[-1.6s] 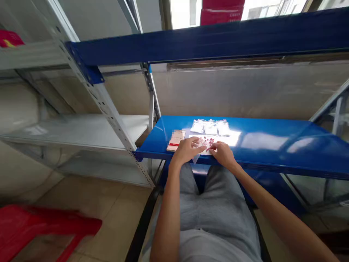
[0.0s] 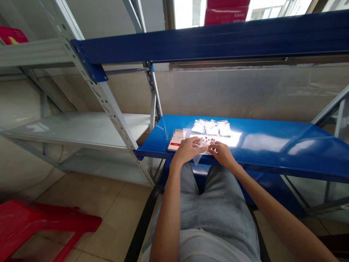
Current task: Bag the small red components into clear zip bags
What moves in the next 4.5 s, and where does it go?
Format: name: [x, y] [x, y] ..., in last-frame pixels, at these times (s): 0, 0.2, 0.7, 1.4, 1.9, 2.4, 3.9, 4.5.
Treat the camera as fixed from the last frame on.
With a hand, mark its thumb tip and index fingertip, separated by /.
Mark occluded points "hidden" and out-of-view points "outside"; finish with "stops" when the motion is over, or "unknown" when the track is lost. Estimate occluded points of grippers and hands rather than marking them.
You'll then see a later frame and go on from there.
right hand: [210, 150]/[206, 149] [210, 150]/[206, 150] [211, 145]/[208, 147] [211, 140]/[208, 142] [210, 148]/[207, 149] [211, 148]/[208, 150] [211, 140]/[211, 144] [212, 149]/[210, 150]

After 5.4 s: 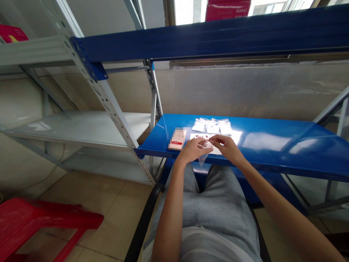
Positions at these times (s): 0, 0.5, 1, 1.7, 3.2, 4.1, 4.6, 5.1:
clear zip bag: [203, 154] [202, 153] [202, 153] [204, 154] [210, 146] [213, 150] [217, 152] [216, 148]
left hand: [213, 150]/[208, 141] [211, 149]/[205, 140] [211, 149]/[205, 140] [212, 150]/[208, 142] [205, 141]/[204, 142] [213, 143]/[212, 144] [215, 144]/[215, 146] [213, 142]/[213, 140]
right hand: [211, 141]/[208, 142] [213, 147]/[212, 147] [213, 146]/[211, 147] [210, 141]/[208, 144] [216, 141]/[217, 143] [215, 143]/[216, 146] [216, 143]/[216, 147] [218, 139]/[222, 145]

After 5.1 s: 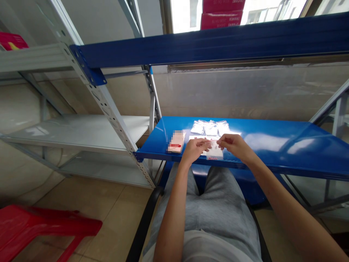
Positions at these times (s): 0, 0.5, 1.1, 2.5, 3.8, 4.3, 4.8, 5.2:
clear zip bag: [214, 150] [215, 147] [236, 146] [234, 153] stops
clear zip bag: hidden hidden [225, 129] [225, 129] [213, 141] [211, 144] [212, 151] [211, 145]
left hand: [212, 144]/[212, 142] [210, 144]/[210, 143] [224, 146]/[223, 139] [222, 133]/[223, 132] [219, 143]/[214, 138] [209, 137]/[209, 136] [213, 148]/[211, 140] [221, 150]/[213, 143]
right hand: [216, 141]/[220, 147] [218, 146]/[217, 141] [237, 152]/[238, 150] [229, 131]/[228, 132] [219, 144]/[218, 139] [218, 152]/[217, 146] [217, 147]/[220, 150] [215, 143]/[215, 149]

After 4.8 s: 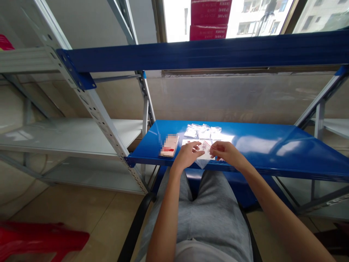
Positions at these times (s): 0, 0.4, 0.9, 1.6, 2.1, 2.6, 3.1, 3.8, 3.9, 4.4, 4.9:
clear zip bag: [203, 155] [202, 150] [201, 150] [191, 149] [192, 150] [194, 151] [196, 153] [196, 157] [196, 157] stops
left hand: [204, 152]/[203, 144] [212, 153]/[205, 147] [210, 153]/[205, 143] [197, 150]/[193, 143] [197, 150]/[194, 144] [199, 155]/[197, 145] [201, 157]/[200, 145] [206, 155]/[202, 146] [205, 155]/[201, 146] [204, 150]/[200, 145] [206, 152]/[203, 145]

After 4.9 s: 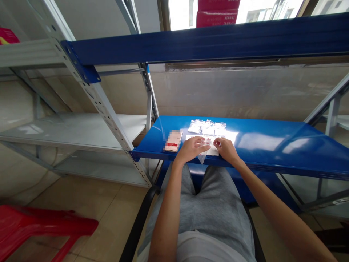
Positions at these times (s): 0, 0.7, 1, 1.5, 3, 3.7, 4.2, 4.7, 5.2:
right hand: [216, 144]/[214, 145] [212, 141]/[211, 142] [211, 146]/[209, 146] [210, 146]/[208, 147] [210, 144]/[207, 144] [207, 139]/[206, 141] [208, 138]/[208, 142] [211, 143]/[210, 143] [211, 143]/[210, 143]

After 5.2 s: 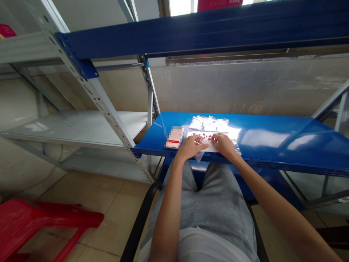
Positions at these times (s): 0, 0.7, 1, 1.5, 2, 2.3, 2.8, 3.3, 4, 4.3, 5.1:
clear zip bag: [200, 151] [202, 151] [202, 151] [201, 151] [201, 151] [201, 151] [202, 150] [203, 150] [210, 147] [212, 142] [212, 141]
left hand: [209, 145]/[204, 140] [212, 145]/[206, 139] [211, 145]/[207, 139] [209, 145]/[204, 139] [209, 146]/[205, 140] [210, 146]/[205, 141] [211, 145]/[206, 138] [213, 144]/[208, 137] [211, 138]/[208, 141] [208, 136]/[206, 136] [207, 133]/[207, 134]
right hand: [213, 139]/[212, 139] [209, 136]/[207, 139] [207, 138]/[207, 141] [217, 136]/[214, 137] [213, 138]/[210, 138] [213, 138]/[211, 138] [210, 137]/[209, 140] [214, 140]/[211, 142] [215, 139]/[214, 140] [220, 134]/[219, 134] [217, 134]/[217, 132]

